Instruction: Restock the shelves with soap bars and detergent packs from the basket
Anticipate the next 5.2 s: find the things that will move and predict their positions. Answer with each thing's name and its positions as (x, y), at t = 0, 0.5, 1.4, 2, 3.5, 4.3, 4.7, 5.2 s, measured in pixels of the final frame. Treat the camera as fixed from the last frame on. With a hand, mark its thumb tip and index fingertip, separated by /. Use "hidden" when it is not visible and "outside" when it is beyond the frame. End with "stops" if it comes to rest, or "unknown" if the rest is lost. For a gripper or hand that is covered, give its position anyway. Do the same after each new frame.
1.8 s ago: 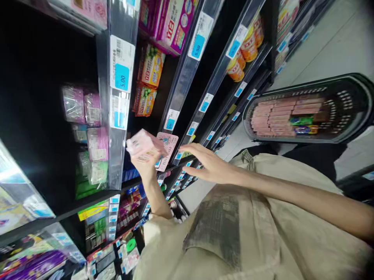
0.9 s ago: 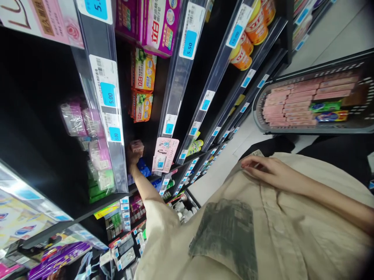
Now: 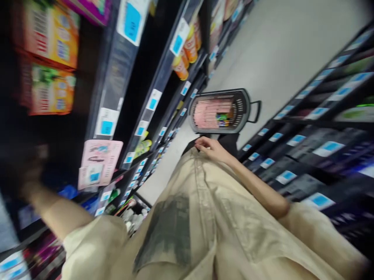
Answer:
pink soap box: hidden hidden (215, 122) (215, 122) (215, 121) (215, 120) (215, 113) (208, 105)
right hand: (197, 145)/(196, 145) (237, 137)/(236, 131) (223, 126)/(222, 123) (222, 125)/(220, 125) (219, 126)/(218, 127) (214, 125)/(217, 125) (215, 120)/(215, 120) (214, 113)/(212, 112)

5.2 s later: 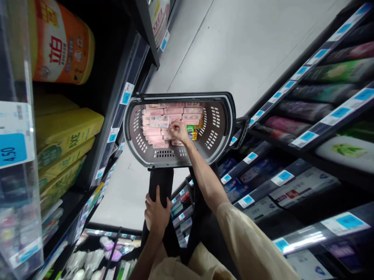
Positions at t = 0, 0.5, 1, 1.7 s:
pink soap box: (177, 142) (178, 142) (180, 140) (164, 127)
right hand: (173, 130)/(169, 129) (184, 144)/(185, 145) (186, 143)/(185, 143) (169, 127)/(175, 118)

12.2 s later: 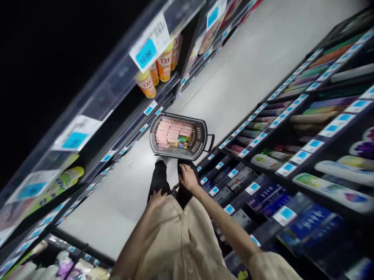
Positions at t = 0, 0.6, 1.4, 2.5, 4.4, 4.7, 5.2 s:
stack of pink soap boxes: (172, 138) (172, 138) (173, 137) (176, 143) outside outside outside
right hand: (180, 175)/(177, 165) (174, 142)/(172, 138) (173, 141)/(172, 136) (176, 147)/(177, 142) outside outside outside

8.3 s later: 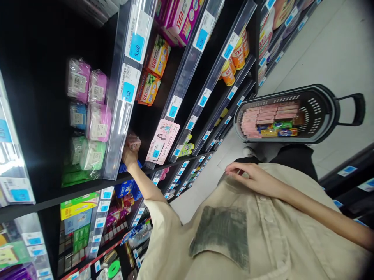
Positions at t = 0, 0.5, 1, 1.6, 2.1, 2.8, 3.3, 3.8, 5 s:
stack of pink soap boxes: (286, 114) (286, 114) (286, 114) (286, 114) (286, 114) (292, 112) (290, 113) (287, 120) (230, 185)
left hand: (139, 148)/(129, 138) (138, 150)/(126, 139) (138, 149)/(126, 140) (152, 143)/(137, 133) (268, 164)/(262, 166) (271, 166)/(261, 159) (269, 165)/(260, 160) (273, 160)/(269, 162) (214, 195)/(223, 172)
right hand: (228, 173)/(226, 175) (228, 170)/(226, 173) (229, 171)/(227, 173) (248, 159)/(244, 159) (298, 138)/(305, 124) (291, 116)/(287, 112) (293, 119)/(290, 114) (290, 116)/(288, 123) (240, 194)/(228, 187)

